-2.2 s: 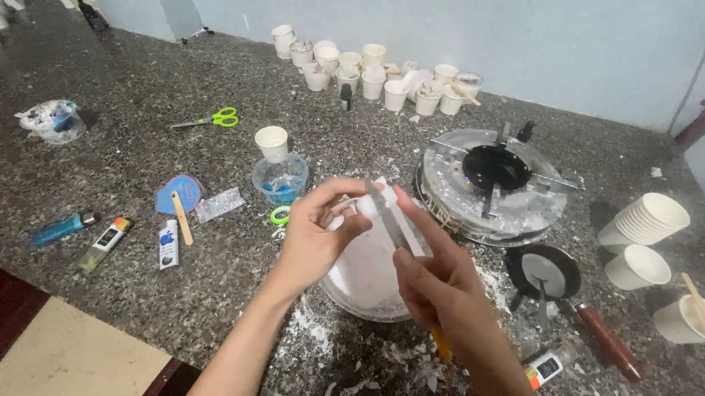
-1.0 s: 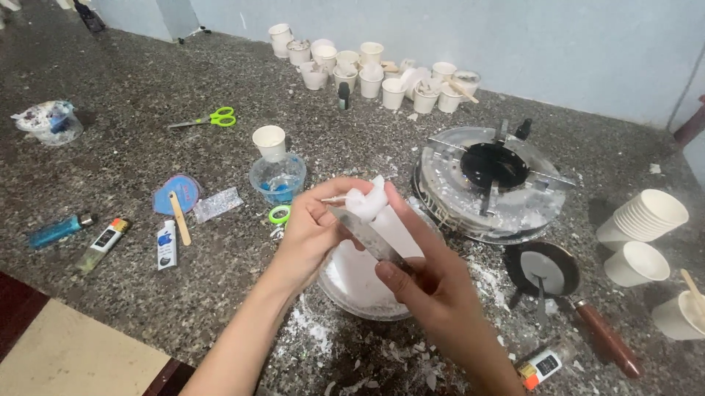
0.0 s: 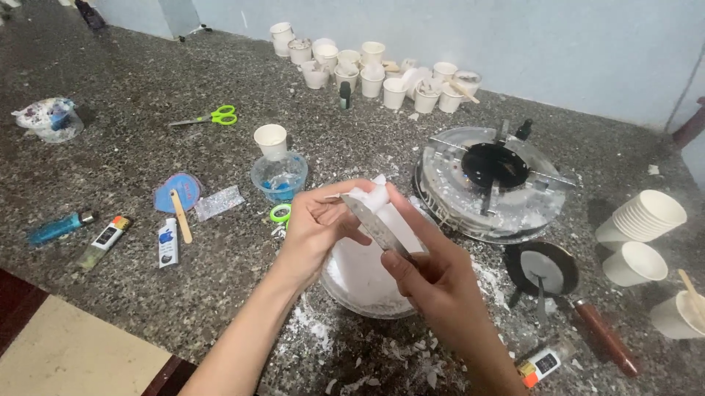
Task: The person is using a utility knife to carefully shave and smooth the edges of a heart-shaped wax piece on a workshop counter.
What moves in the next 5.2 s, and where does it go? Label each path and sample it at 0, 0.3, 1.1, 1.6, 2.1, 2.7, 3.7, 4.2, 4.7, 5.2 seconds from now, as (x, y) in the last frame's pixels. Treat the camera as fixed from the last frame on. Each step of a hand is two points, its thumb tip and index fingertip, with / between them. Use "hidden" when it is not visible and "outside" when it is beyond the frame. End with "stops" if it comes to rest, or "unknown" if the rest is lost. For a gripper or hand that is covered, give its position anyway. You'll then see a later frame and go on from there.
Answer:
white heart-shaped wax piece: (368, 199) (357, 191) (321, 166) (330, 170) (333, 168) (300, 196) (369, 194) (348, 178) (318, 159) (333, 160)
knife with orange handle: (405, 259) (391, 246) (348, 218) (358, 221) (360, 220) (381, 216) (415, 220) (415, 214) (403, 212) (400, 221)
left hand: (364, 216)/(376, 191) (353, 207)/(362, 179) (316, 185)/(329, 159) (316, 179)/(335, 164) (325, 179)/(337, 161) (349, 186)/(351, 167) (370, 227)/(380, 151) (355, 185)/(358, 167) (293, 158)/(327, 157) (316, 163)/(330, 155)
right hand: (384, 258)/(392, 193) (375, 243)/(378, 179) (334, 217)/(344, 154) (346, 223)/(351, 162) (348, 220)/(355, 162) (356, 208)/(358, 161) (395, 197)/(382, 184) (407, 191)/(378, 179) (404, 191)/(371, 227) (414, 192)/(359, 184)

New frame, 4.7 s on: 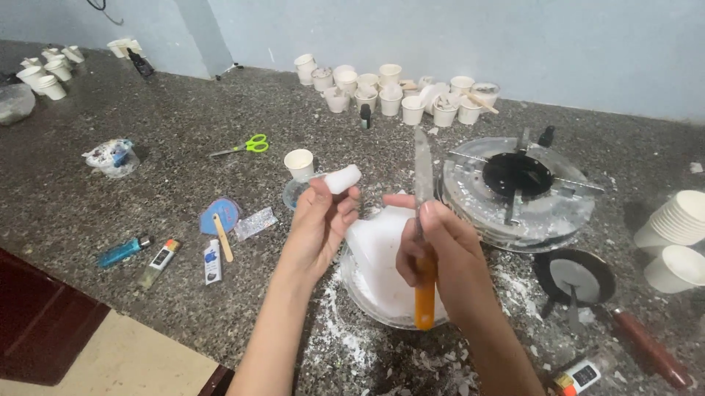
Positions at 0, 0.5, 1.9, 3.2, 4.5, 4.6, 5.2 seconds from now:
white heart-shaped wax piece: (343, 179) (356, 180) (394, 204) (397, 209) (393, 205) (391, 205) (364, 182)
knife with orange handle: (424, 225) (422, 233) (439, 230) (466, 232) (462, 234) (460, 233) (439, 226)
left hand: (320, 180)/(351, 177) (341, 184)/(354, 175) (391, 220)/(384, 199) (386, 220)/(387, 203) (392, 221)/(387, 182) (391, 219)/(386, 183) (363, 196)/(363, 168)
right hand: (423, 205)/(394, 241) (433, 206)/(382, 200) (405, 227)/(399, 194) (410, 226)/(407, 207) (404, 222)/(404, 192) (423, 210)/(404, 200) (446, 204)/(420, 236)

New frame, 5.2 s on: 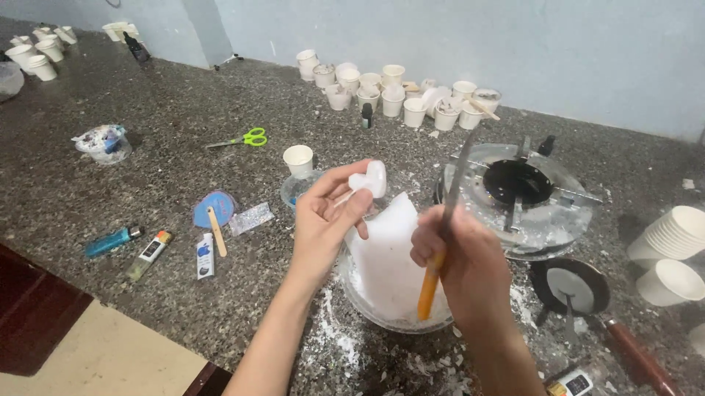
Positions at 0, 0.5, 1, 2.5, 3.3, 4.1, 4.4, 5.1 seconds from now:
white heart-shaped wax piece: (370, 180) (370, 179) (378, 184) (370, 187) (373, 195) (374, 199) stops
knife with orange handle: (444, 229) (440, 230) (405, 256) (415, 229) (406, 247) (405, 245) (409, 245) (411, 242)
left hand: (369, 195)/(370, 167) (363, 186)/(375, 167) (377, 198)/(383, 176) (362, 190)/(377, 183) (364, 208)/(382, 184) (363, 214)/(381, 188) stops
right hand: (452, 207)/(424, 239) (435, 213)/(402, 213) (366, 269)/(394, 195) (401, 226)/(397, 186) (380, 244)/(394, 182) (385, 244)/(392, 185) stops

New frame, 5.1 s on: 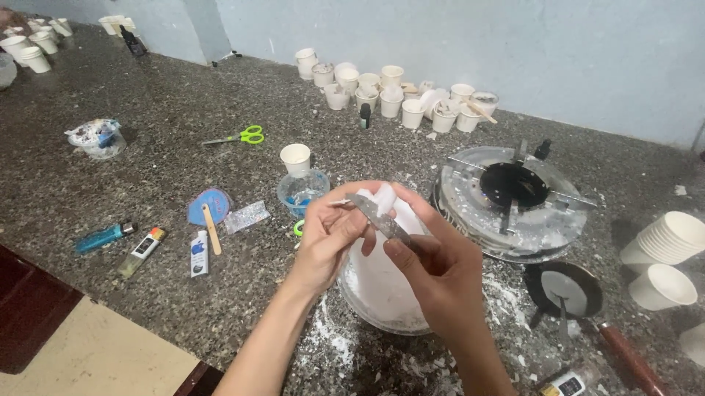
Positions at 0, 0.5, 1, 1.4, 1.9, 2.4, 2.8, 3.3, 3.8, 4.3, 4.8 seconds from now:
white heart-shaped wax piece: (378, 200) (385, 204) (384, 208) (386, 209) (382, 214) (383, 217) (381, 219) (380, 221) (374, 187) (375, 183) (379, 188)
knife with orange handle: (410, 243) (413, 243) (415, 243) (417, 245) (415, 245) (417, 246) (418, 247) (416, 238) (423, 222) (444, 198) (460, 190)
left hand: (366, 217)/(384, 188) (374, 221)/(390, 192) (369, 220)/(387, 198) (372, 223)/(393, 195) (368, 224)/(391, 200) (373, 226)/(396, 203) (365, 229)/(391, 203) (367, 235)/(399, 214) (374, 199)/(384, 171) (375, 192)/(376, 164) (378, 196)/(381, 170)
right hand: (387, 244)/(396, 190) (388, 239)/(394, 191) (389, 240)/(390, 195) (389, 242)/(393, 196) (391, 247)/(395, 199) (392, 247)/(396, 201) (393, 249)/(394, 201) (401, 242)/(398, 209) (416, 214)/(418, 177) (444, 183)/(433, 159) (475, 168)/(435, 133)

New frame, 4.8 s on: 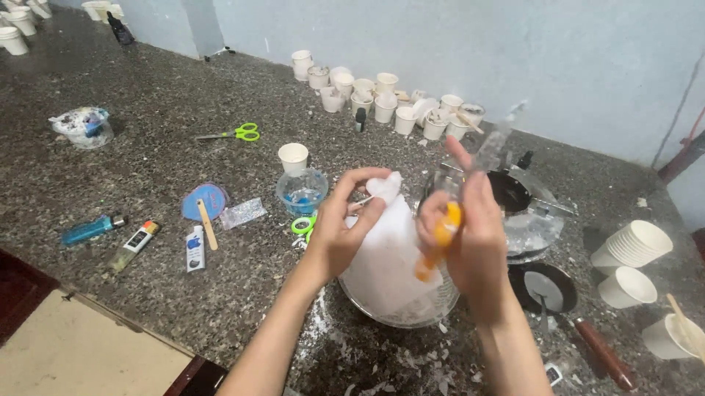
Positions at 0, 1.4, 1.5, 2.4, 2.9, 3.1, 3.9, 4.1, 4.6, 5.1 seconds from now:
white heart-shaped wax piece: (384, 188) (388, 202) (388, 203) (389, 206) (390, 206) (391, 206) (391, 207) (390, 208) (386, 209) (388, 198)
knife with orange handle: (463, 192) (416, 243) (417, 243) (417, 240) (420, 240) (420, 239) (421, 237) (422, 236) (422, 230) (441, 231)
left hand: (384, 195)/(386, 171) (377, 216)/(394, 193) (378, 216)/(394, 194) (373, 213)/(396, 194) (373, 214)/(398, 196) (373, 212)/(398, 195) (373, 212)/(397, 198) (371, 214)/(392, 202) (377, 209)/(392, 210) (384, 206)/(385, 188)
right hand: (480, 172)/(440, 139) (396, 246)/(409, 198) (397, 245)/(409, 197) (399, 245)/(410, 201) (401, 242)/(410, 197) (400, 243)/(411, 197) (403, 241)/(412, 202) (404, 242)/(413, 203) (417, 231)/(411, 197) (426, 224)/(423, 179)

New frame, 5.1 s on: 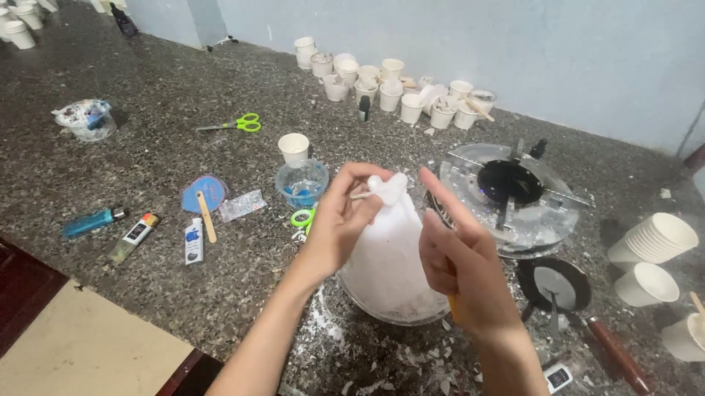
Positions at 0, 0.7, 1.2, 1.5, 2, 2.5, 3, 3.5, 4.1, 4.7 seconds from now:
white heart-shaped wax piece: (388, 189) (373, 183) (379, 192) (381, 193) (380, 194) (380, 201) stops
knife with orange handle: (443, 225) (407, 242) (409, 239) (409, 236) (411, 235) (414, 232) (414, 240) stops
left hand: (383, 198)/(385, 179) (376, 193)/(375, 176) (378, 200)/(385, 177) (376, 203)/(383, 182) (374, 206)/(382, 182) stops
right hand: (426, 217)/(425, 169) (393, 242)/(398, 181) (394, 243)/(405, 180) (395, 240)/(402, 184) (398, 242)/(403, 193) (404, 239)/(405, 196) (399, 242)/(409, 176) (397, 245)/(401, 183) stops

